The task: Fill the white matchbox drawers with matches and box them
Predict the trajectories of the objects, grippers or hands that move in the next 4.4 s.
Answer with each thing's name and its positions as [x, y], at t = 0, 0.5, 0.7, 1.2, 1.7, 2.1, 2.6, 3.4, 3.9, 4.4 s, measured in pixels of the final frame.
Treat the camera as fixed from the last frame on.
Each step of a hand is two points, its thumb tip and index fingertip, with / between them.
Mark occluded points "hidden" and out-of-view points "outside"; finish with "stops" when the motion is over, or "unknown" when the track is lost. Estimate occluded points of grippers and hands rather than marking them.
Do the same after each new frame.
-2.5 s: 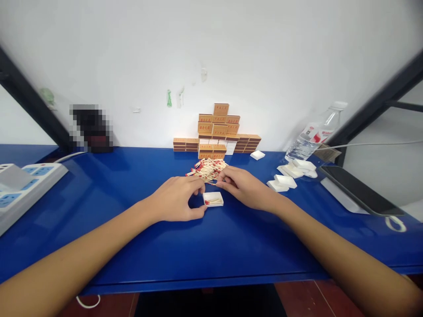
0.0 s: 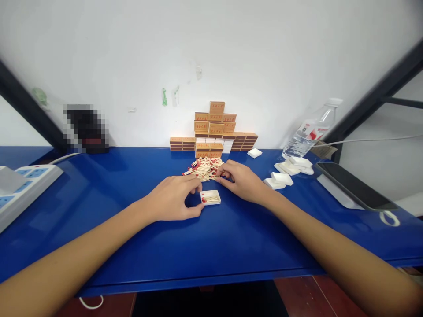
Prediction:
small bunch of red-tipped matches: hidden hidden [218, 176] [225, 180] [219, 183] [209, 193] hidden hidden hidden hidden
right hand: [217, 178]/[219, 179] [216, 179]/[223, 180] [216, 178]/[223, 181] [227, 177]/[232, 182] [217, 179]/[221, 183] [213, 192]/[215, 195] [216, 186]/[218, 189] [215, 188]/[218, 192] [225, 183]/[225, 185] [226, 187]/[229, 190]

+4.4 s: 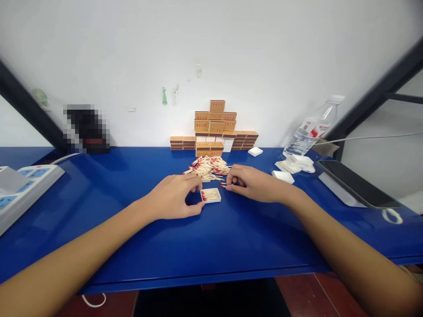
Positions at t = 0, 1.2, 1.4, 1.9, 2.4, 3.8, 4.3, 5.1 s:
small bunch of red-tipped matches: [224, 185] [211, 191] hidden hidden hidden hidden hidden hidden
red-tipped match: hidden hidden hidden hidden [220, 187] [220, 187] [219, 188] [212, 191]
right hand: [226, 186]/[230, 189] [216, 187]/[219, 191] [218, 181]/[221, 184] [225, 177]/[227, 181] [224, 181]/[225, 182] [219, 179]/[220, 180] [219, 187]/[221, 189] [215, 190]/[215, 194]

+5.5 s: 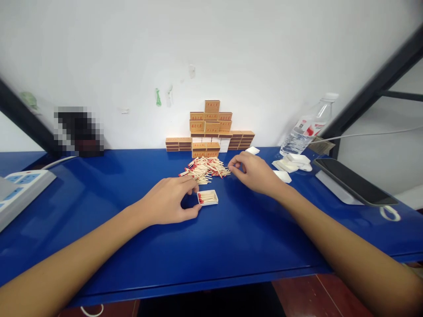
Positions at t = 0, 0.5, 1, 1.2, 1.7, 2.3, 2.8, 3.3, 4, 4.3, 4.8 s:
small bunch of red-tipped matches: hidden [217, 171] [218, 175] [216, 176] [208, 194] hidden hidden hidden hidden hidden hidden
right hand: [231, 167]/[231, 171] [216, 170]/[220, 173] [214, 176]/[220, 181] [215, 178]/[220, 181] [213, 191]/[215, 195] [209, 191]/[211, 192] [211, 191]/[213, 194] [212, 191]/[212, 192] [215, 189]/[214, 191] [228, 185]/[230, 187] [221, 178]/[223, 180]

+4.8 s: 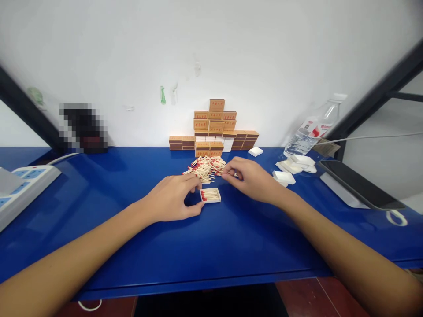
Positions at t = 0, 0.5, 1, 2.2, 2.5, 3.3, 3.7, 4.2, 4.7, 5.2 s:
small bunch of red-tipped matches: [223, 174] [226, 178] [223, 178] [213, 191] [211, 190] hidden hidden hidden hidden hidden
right hand: [224, 177]/[226, 179] [231, 177]/[233, 179] [227, 178]/[232, 181] [218, 191]/[226, 197] [217, 189]/[223, 194] [216, 189]/[218, 190] [213, 192]/[211, 195] [220, 196]/[223, 199] [213, 194]/[213, 196] [216, 192]/[201, 196]

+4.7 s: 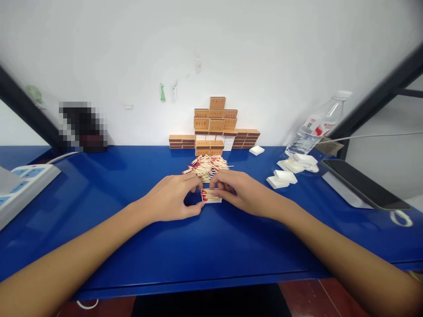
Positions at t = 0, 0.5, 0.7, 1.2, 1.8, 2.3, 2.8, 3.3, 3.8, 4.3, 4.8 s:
white matchbox drawer: [211, 196] [211, 196] [211, 196] [211, 196] [211, 196] [211, 196] [209, 189] [200, 167] [202, 168] [198, 165] [193, 162]
orange matchbox sleeve: [254, 131] [254, 131] [254, 131] [254, 131] [254, 131] [254, 131] [254, 131] [240, 145] [219, 164] [205, 163] [201, 162]
left hand: [201, 203]/[199, 195] [201, 203]/[195, 197] [201, 203]/[197, 196] [201, 203]/[199, 195] [201, 203]/[200, 195] [202, 202]/[200, 193] [202, 199]/[200, 192] [196, 181]/[193, 173] [198, 181]/[197, 170] [199, 176]/[196, 161] [195, 172]/[193, 158]
right hand: [213, 193]/[213, 195] [216, 191]/[201, 195] [217, 192]/[203, 197] [222, 195]/[203, 198] [239, 167]/[235, 168] [240, 165]/[238, 168] [259, 130]/[261, 136] unknown

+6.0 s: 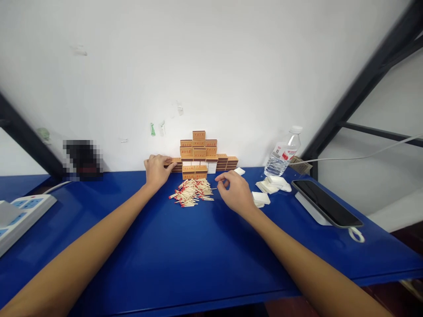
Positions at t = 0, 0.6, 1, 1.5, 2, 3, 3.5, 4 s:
orange matchbox sleeve: [233, 158] [229, 158] [234, 162] [231, 188] stops
white matchbox drawer: [239, 172] [239, 172] [239, 172] [239, 171] [204, 213] [200, 216] stops
red-tipped match: hidden hidden hidden hidden hidden [207, 202] [197, 213] [199, 216]
left hand: [173, 162]/[171, 160] [172, 187]/[172, 187] [177, 190]/[176, 190] [178, 192]/[178, 192] [199, 227]/[196, 206] [194, 223]/[194, 215] stops
right hand: [222, 182]/[217, 181] [224, 154]/[230, 159] [238, 158]/[243, 167] [236, 174]/[242, 167] [199, 220]/[208, 210] [210, 200]/[214, 204] [202, 211]/[206, 215] [203, 205]/[206, 209]

